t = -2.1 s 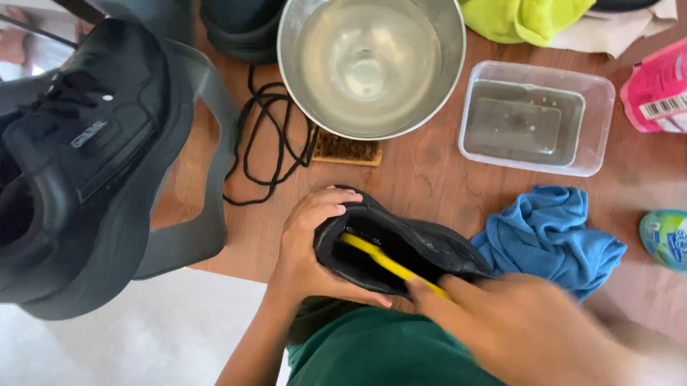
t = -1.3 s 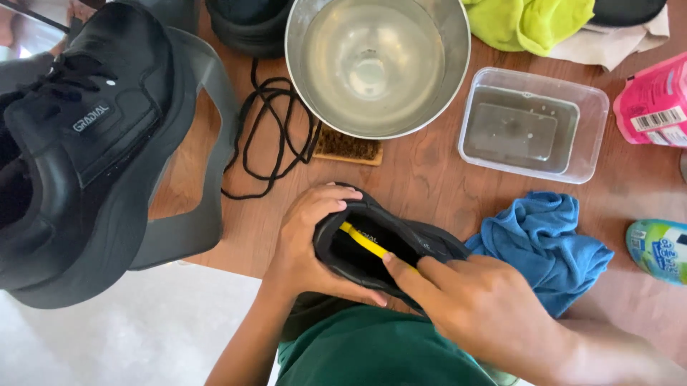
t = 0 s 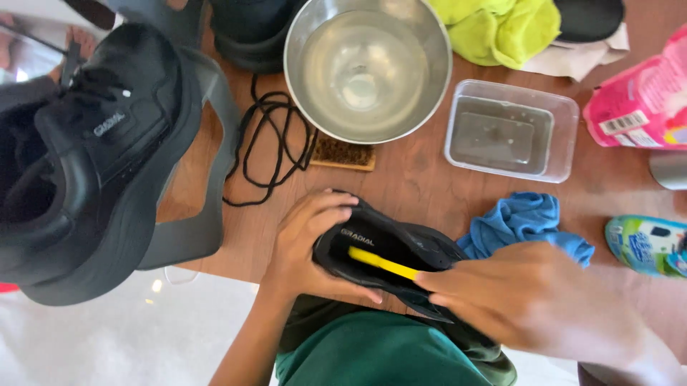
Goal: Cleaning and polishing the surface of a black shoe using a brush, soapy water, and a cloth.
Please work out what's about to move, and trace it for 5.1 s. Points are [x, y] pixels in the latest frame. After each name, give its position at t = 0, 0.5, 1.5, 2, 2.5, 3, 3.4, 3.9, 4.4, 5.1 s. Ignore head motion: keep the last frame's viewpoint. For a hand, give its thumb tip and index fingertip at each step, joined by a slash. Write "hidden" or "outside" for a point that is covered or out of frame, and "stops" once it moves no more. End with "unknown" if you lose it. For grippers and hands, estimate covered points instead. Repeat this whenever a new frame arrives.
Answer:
yellow toothbrush: [421, 277] [607, 185] [586, 157] [585, 160] [595, 162] [579, 151] [553, 161] [602, 231] [506, 233] [529, 228]
black unlaced shoe: [399, 261] [475, 266] [489, 261] [489, 261] [489, 261] [483, 257] [478, 251] [476, 249] [459, 245] [460, 242]
left hand: [383, 306]/[349, 213] [448, 310]/[398, 236] [442, 227]/[485, 175] [466, 239]/[480, 184] [470, 219]/[487, 196] [485, 208]/[491, 202] [466, 212]/[489, 207] [472, 205]/[491, 203] [471, 196]/[489, 198] [469, 196]/[486, 196]
right hand: [450, 305]/[426, 280] [667, 196]/[671, 189] [645, 162]/[619, 169] [652, 164]/[620, 170] [660, 170]/[631, 174] [630, 150]/[618, 136] [603, 176]/[575, 162] [631, 249]/[643, 236] [530, 241]/[536, 254] [531, 240]/[537, 239]

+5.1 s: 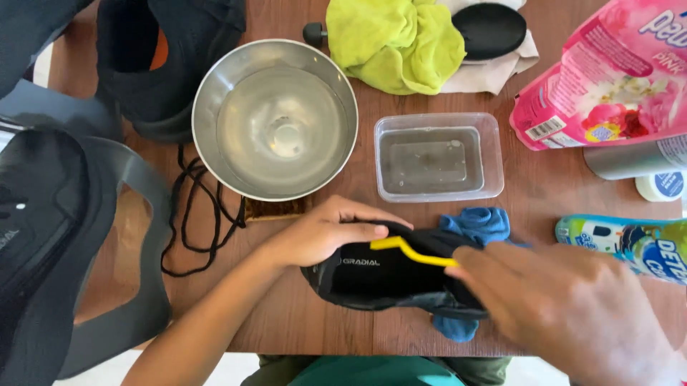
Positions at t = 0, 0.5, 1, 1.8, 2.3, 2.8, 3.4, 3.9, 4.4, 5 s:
yellow toothbrush: [445, 262] [382, 271] [407, 284] [416, 277] [442, 259] [392, 273] [389, 273] [426, 294] [395, 273] [396, 283]
left hand: [387, 235]/[409, 229] [384, 235]/[408, 236] [377, 209]/[401, 242] [381, 243]/[405, 244] [384, 243]/[406, 243] [383, 243]/[403, 244] [375, 248]/[400, 246] stops
right hand: [448, 274]/[456, 271] [410, 275]/[387, 264] [415, 286]/[394, 281] [434, 291]/[432, 281] [435, 282]/[469, 285] [413, 285]/[422, 291] [410, 289]/[412, 291] [429, 309]/[451, 310] [419, 280]/[421, 288] [418, 281]/[417, 295]

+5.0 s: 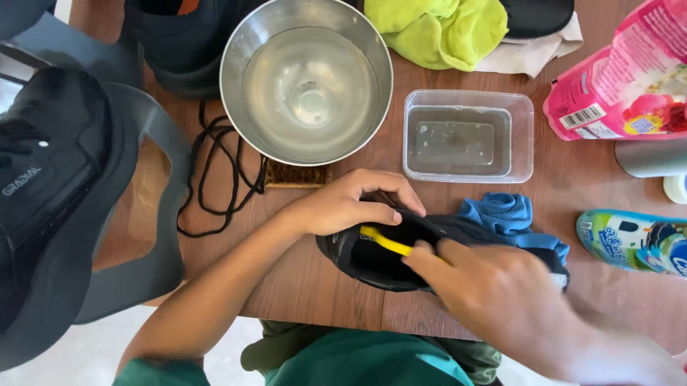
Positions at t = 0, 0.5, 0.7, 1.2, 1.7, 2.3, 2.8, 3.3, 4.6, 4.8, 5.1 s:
yellow toothbrush: [416, 254] [443, 256] [419, 259] [421, 249] [423, 264] [407, 248] [418, 241] [408, 245] [415, 237] [457, 253] [402, 251]
right hand: [439, 255]/[438, 268] [451, 269]/[472, 274] [447, 274]/[442, 273] [461, 263]/[450, 266] [434, 283]/[452, 279] [414, 258]/[435, 269] [417, 255]/[455, 270] [411, 262]/[435, 266] [448, 248]/[425, 241] [466, 263]/[471, 264] [431, 266]/[407, 254]

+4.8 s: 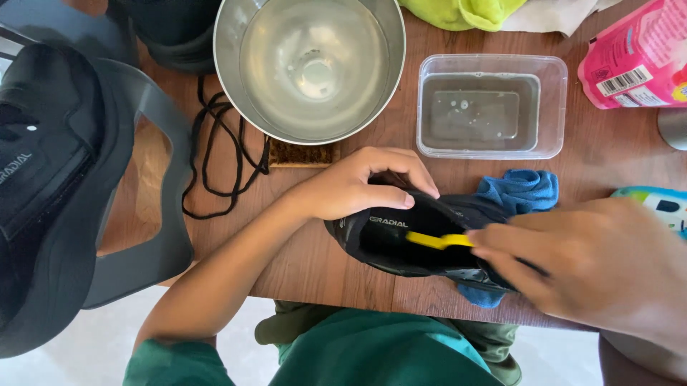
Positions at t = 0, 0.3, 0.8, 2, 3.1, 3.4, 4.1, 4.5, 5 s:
yellow toothbrush: [472, 240] [412, 238] [428, 227] [453, 254] [429, 236] [449, 246] [432, 246] [416, 240] [445, 243]
right hand: [482, 251]/[487, 252] [444, 254]/[418, 241] [464, 240]/[435, 231] [476, 274]/[448, 256] [471, 257]/[430, 239] [476, 258]/[452, 248] [477, 269]/[430, 249] [459, 255]/[412, 235] [484, 263]/[422, 240]

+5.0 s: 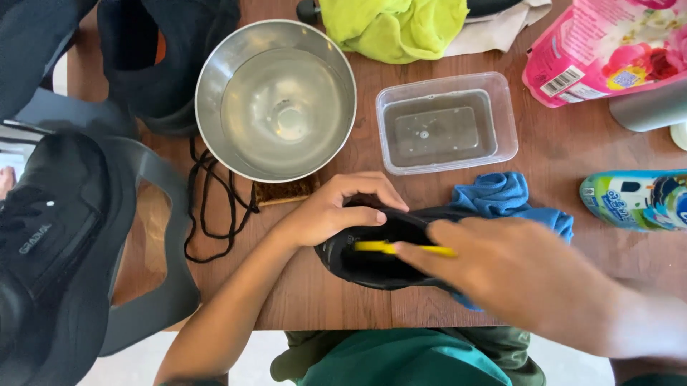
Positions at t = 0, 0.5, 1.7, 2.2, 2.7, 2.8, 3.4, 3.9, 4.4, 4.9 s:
yellow toothbrush: [419, 250] [409, 247] [418, 247] [406, 245] [426, 246] [414, 244] [411, 265] [513, 285] [478, 374] [391, 341]
black unlaced shoe: [421, 247] [427, 247] [430, 245] [431, 245] [425, 246] [431, 244] [426, 244] [442, 277] [409, 322] [352, 311]
left hand: [388, 217]/[402, 213] [388, 218]/[402, 214] [391, 215]/[401, 214] [388, 215]/[402, 212] [388, 214]/[402, 211] [388, 214]/[402, 212] [386, 217]/[400, 213] [400, 258]/[421, 245] [339, 369]/[338, 365] outside
right hand: [458, 263]/[396, 250] [442, 262]/[389, 242] [463, 261]/[388, 244] [435, 247]/[377, 235] [467, 262]/[401, 241] [453, 254]/[389, 238] [466, 284]/[396, 261] [547, 302]/[526, 282] outside/[502, 364] [421, 346]/[402, 331]

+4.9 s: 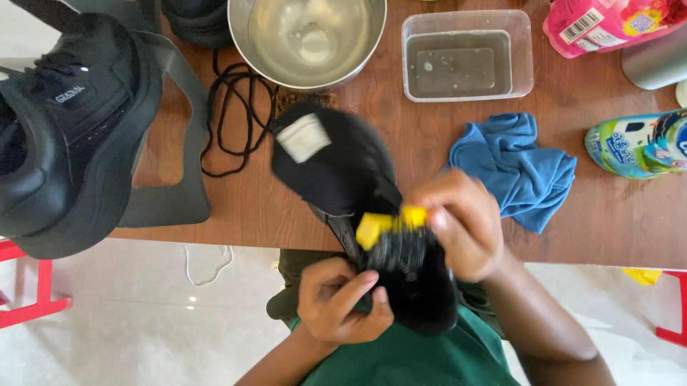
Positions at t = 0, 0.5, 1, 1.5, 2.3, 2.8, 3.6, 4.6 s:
yellow toothbrush: [403, 219] [373, 187] [446, 264] [432, 240] [381, 216] [397, 221] [365, 186] [378, 214]
black unlaced shoe: [363, 209] [358, 191] [355, 199] [357, 199] [350, 191] [355, 194] [342, 189] [346, 189]
left hand: [376, 288]/[362, 276] [379, 265]/[361, 239] [379, 252]/[351, 233] [381, 249]/[353, 227] [380, 251]/[355, 216] [378, 250]/[357, 215] [373, 244]/[355, 213] [376, 238]/[356, 211]
right hand: [432, 216]/[412, 214] [399, 194]/[385, 178] [457, 278]/[469, 273] [437, 256]/[442, 259] [408, 228]/[403, 240] [415, 231]/[414, 247] [368, 190]/[372, 199] [404, 222]/[379, 208]

